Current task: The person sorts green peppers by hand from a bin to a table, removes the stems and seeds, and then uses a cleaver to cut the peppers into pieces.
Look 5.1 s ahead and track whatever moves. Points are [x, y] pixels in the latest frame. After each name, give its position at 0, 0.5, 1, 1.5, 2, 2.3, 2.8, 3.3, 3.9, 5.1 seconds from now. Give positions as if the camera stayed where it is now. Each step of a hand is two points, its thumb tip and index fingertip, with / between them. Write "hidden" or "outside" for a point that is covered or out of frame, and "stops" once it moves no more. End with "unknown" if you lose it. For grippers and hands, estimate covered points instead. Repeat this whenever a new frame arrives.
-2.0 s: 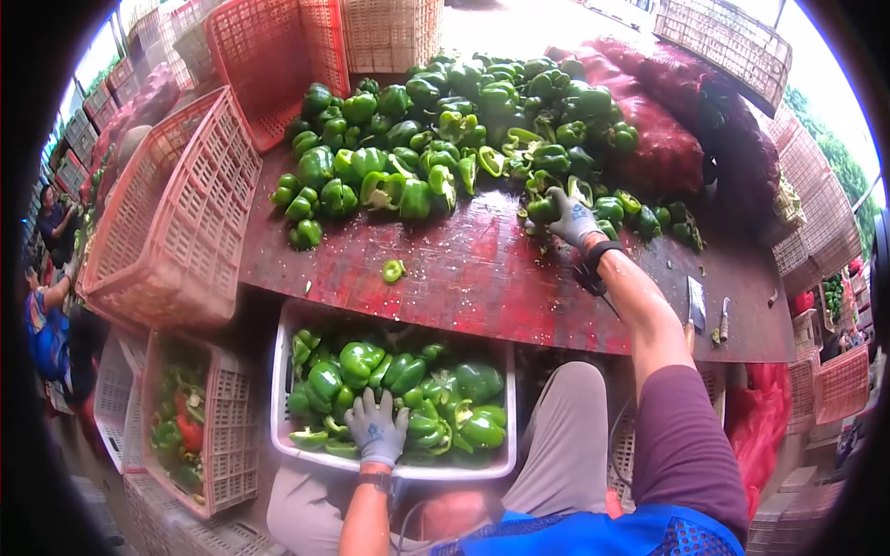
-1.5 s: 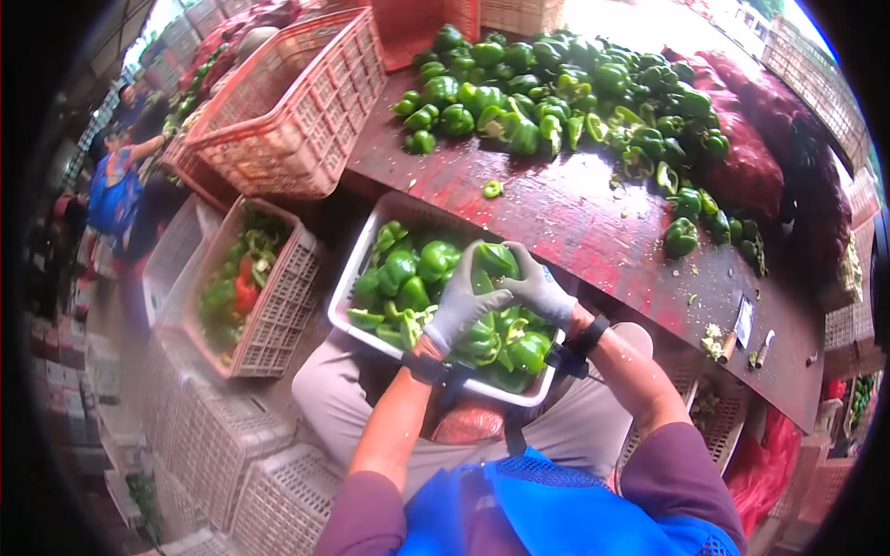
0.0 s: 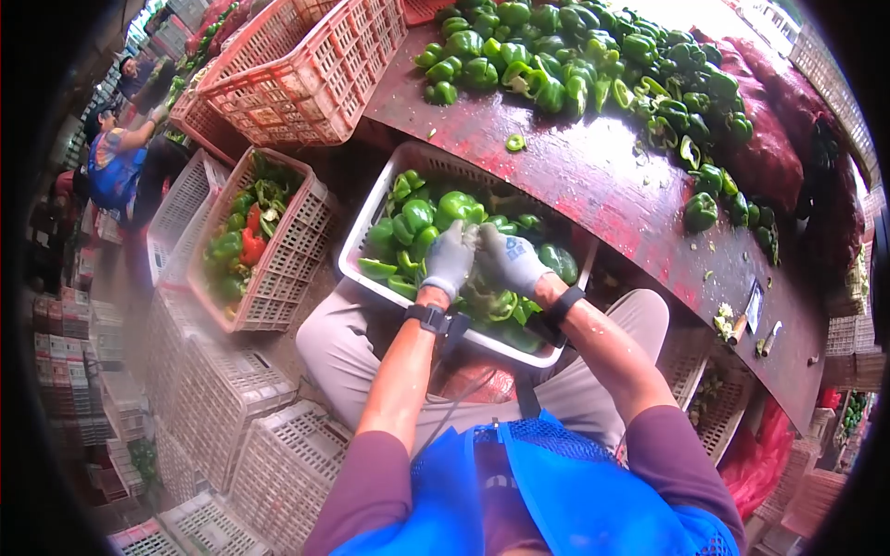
green bell pepper: [473, 236] [442, 192] hidden hidden hidden hidden hidden hidden hidden hidden
cut green bell pepper: [576, 95] [576, 95] [576, 95] [576, 95] [575, 99] [581, 131] [522, 243] [522, 285] [514, 244] hidden
left hand: [474, 225]/[464, 229] [449, 208]/[435, 207] [469, 273]/[461, 268] [458, 262]/[449, 259] [459, 262]/[450, 259] [470, 254]/[457, 244] [517, 231]/[523, 230] [524, 267]/[530, 260] [454, 247]/[446, 223] [434, 234]/[434, 219]
right hand: [483, 254]/[486, 242] [694, 259]/[702, 243] [698, 399]/[707, 394] [662, 170]/[665, 155] [581, 95]/[577, 90] [582, 141]/[582, 136] [526, 273]/[531, 226] [513, 292]/[527, 284] [528, 256]/[534, 249] [665, 286]/[663, 289]

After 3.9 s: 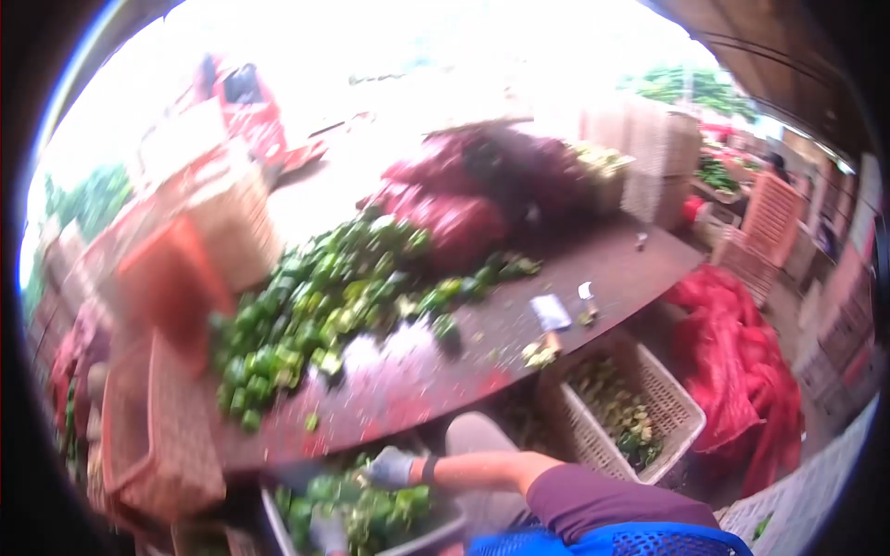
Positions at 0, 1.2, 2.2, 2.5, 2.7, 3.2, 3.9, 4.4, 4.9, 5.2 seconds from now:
cut green bell pepper: hidden hidden [286, 368] [289, 398] [315, 482] [333, 506] [340, 510] stops
cut green bell pepper: hidden hidden hidden hidden hidden hidden [285, 354] [285, 354] [273, 358] [293, 384]
left hand: [340, 510]/[322, 501] [324, 512]/[316, 504] [345, 508]/[322, 501] [342, 509]/[315, 499] [314, 503]/[291, 498] [331, 509]/[316, 502] [321, 539]/[291, 524] [317, 538]/[290, 523] [317, 537]/[290, 524] [314, 530]/[282, 520]
right hand: [373, 480]/[372, 472] [446, 413]/[449, 415] [285, 378]/[284, 366] [287, 409]/[287, 399] [311, 486]/[308, 481] [345, 528]/[347, 524] [493, 365]/[493, 355] [406, 365]/[395, 346] [266, 365]/[259, 351] [282, 390]/[280, 375]

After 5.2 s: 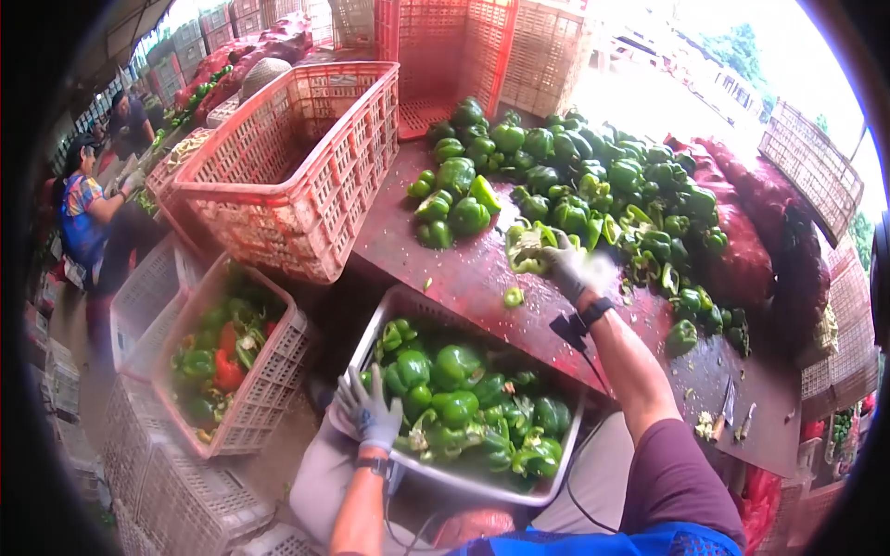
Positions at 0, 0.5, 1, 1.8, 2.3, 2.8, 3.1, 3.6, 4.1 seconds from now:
cut green bell pepper: [531, 247] [454, 386] [471, 428] [485, 396] [372, 385] hidden hidden hidden hidden
cut green bell pepper: [484, 193] [484, 193] [484, 193] [484, 193] [484, 193] [484, 193] [484, 193] [484, 191] [459, 362]
left hand: [403, 401]/[379, 365] [442, 401]/[452, 380] [482, 446]/[499, 427] [489, 420]/[482, 393] [391, 403]/[375, 381] [402, 422]/[388, 393] [407, 422]/[388, 392] [414, 418]/[385, 392] [445, 399]/[412, 351]
right hand: [531, 250]/[535, 231] [471, 413]/[470, 377] [487, 434]/[497, 424] [500, 409]/[502, 397] [633, 401]/[643, 380] [709, 483]/[723, 473] [646, 329]/[650, 311] [489, 201]/[490, 190] [481, 372]/[472, 362]

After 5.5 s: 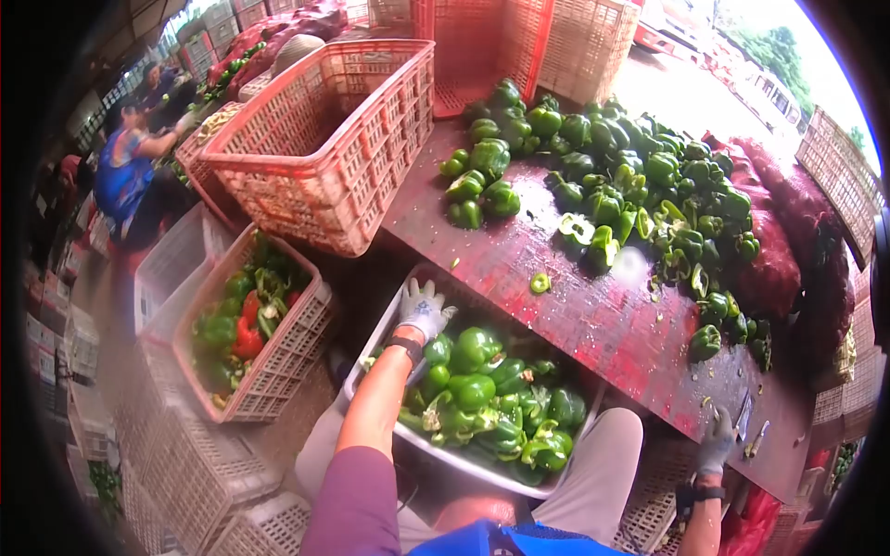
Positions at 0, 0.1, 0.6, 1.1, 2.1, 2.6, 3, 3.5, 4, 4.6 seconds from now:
green bell pepper half: [574, 231] [574, 231] [574, 231] [569, 231] [426, 310] hidden hidden hidden hidden hidden
cut green bell pepper: [602, 250] [602, 250] [602, 250] [602, 250] [602, 250] [602, 267] [580, 278] [524, 366] [499, 361] hidden
left hand: [451, 312]/[439, 296] [449, 310]/[435, 299] [453, 317]/[437, 303] [456, 317]/[442, 296] [449, 348]/[443, 313] [475, 344]/[468, 317] [496, 339]/[488, 310] [534, 383]/[532, 353] [523, 398]/[515, 369] [424, 332]/[403, 303]
right hand: [715, 423]/[718, 410] [721, 451]/[729, 437] [627, 282]/[624, 260] [569, 229]/[577, 223] [693, 404]/[696, 401] [607, 283]/[616, 261] [580, 293]/[588, 281] [543, 409]/[535, 380] [510, 402]/[507, 398] [682, 413]/[687, 404]

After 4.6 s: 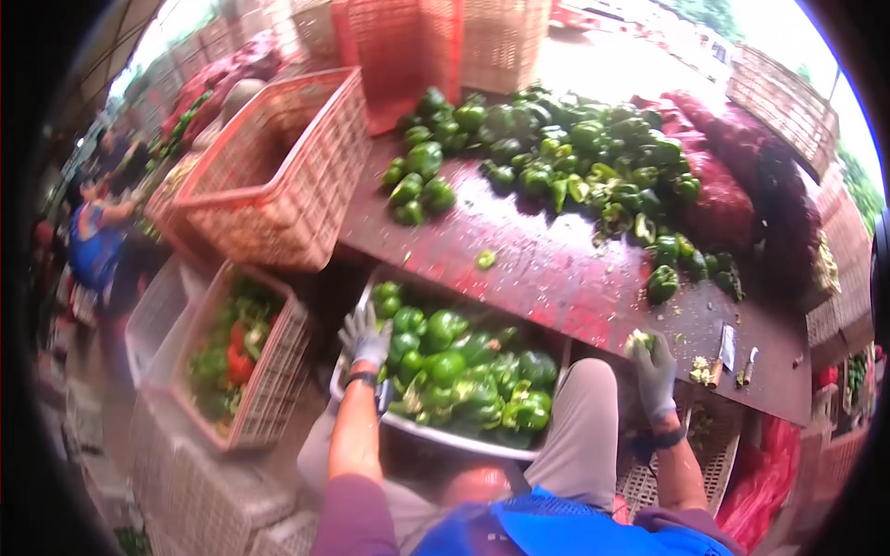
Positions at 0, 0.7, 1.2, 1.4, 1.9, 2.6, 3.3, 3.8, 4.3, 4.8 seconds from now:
cut green bell pepper: [535, 181] [535, 181] [525, 178] [519, 213] [472, 305] [456, 366] [445, 358] [445, 326] hidden hidden
green bell pepper half: hidden hidden hidden hidden hidden [552, 283] [552, 283] [552, 283] [542, 282] [465, 358]
left hand: [391, 325]/[368, 302] [387, 315]/[369, 295] [389, 314]/[368, 298] [389, 313]/[369, 297] [475, 325]/[458, 291] [437, 348]/[466, 345] [436, 360]/[428, 334] [448, 347]/[446, 314] [471, 359]/[460, 334] [444, 359]/[467, 337]
right hand: [641, 344]/[645, 335] [643, 284]/[645, 272] [526, 184]/[531, 161] [527, 215]/[532, 187] [499, 309]/[483, 274] [485, 376]/[465, 360] [516, 320]/[506, 310] [709, 396]/[719, 379] [544, 285]/[547, 272] [492, 385]/[487, 368]

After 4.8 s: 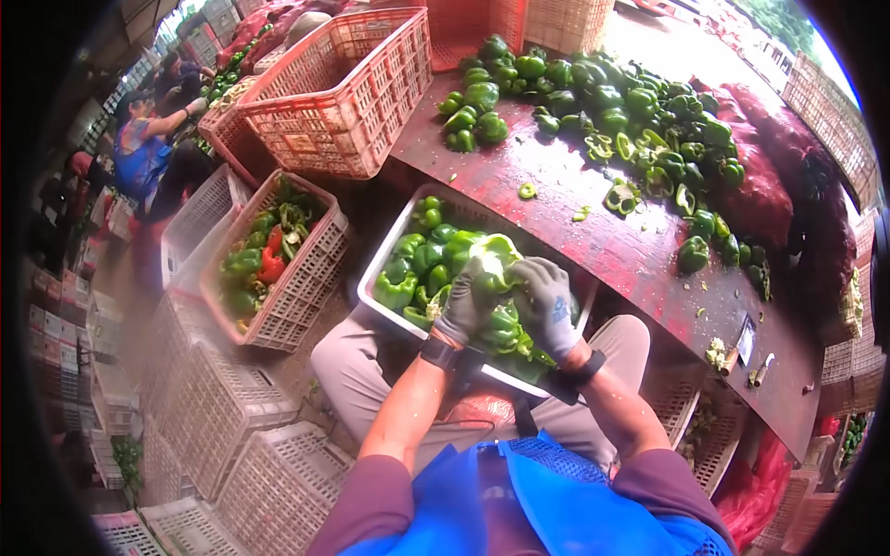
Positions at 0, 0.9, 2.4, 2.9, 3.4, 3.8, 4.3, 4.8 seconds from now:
green bell pepper half: [622, 197] [622, 197] [622, 197] [523, 244] [515, 270] [496, 280] [508, 279] [553, 306]
left hand: [472, 256]/[498, 244] [514, 287]/[507, 261] [533, 257]/[529, 236] [530, 238]/[530, 231] [519, 285]/[528, 282] [493, 287]/[503, 281] [532, 284]/[533, 289] [562, 303]/[562, 302]
right hand: [514, 291]/[511, 270] [504, 308]/[503, 297] [642, 214]/[641, 183] [536, 250]/[547, 227] [524, 277]/[516, 255] [512, 298]/[513, 253] [521, 304]/[526, 251] [566, 310]/[549, 280]

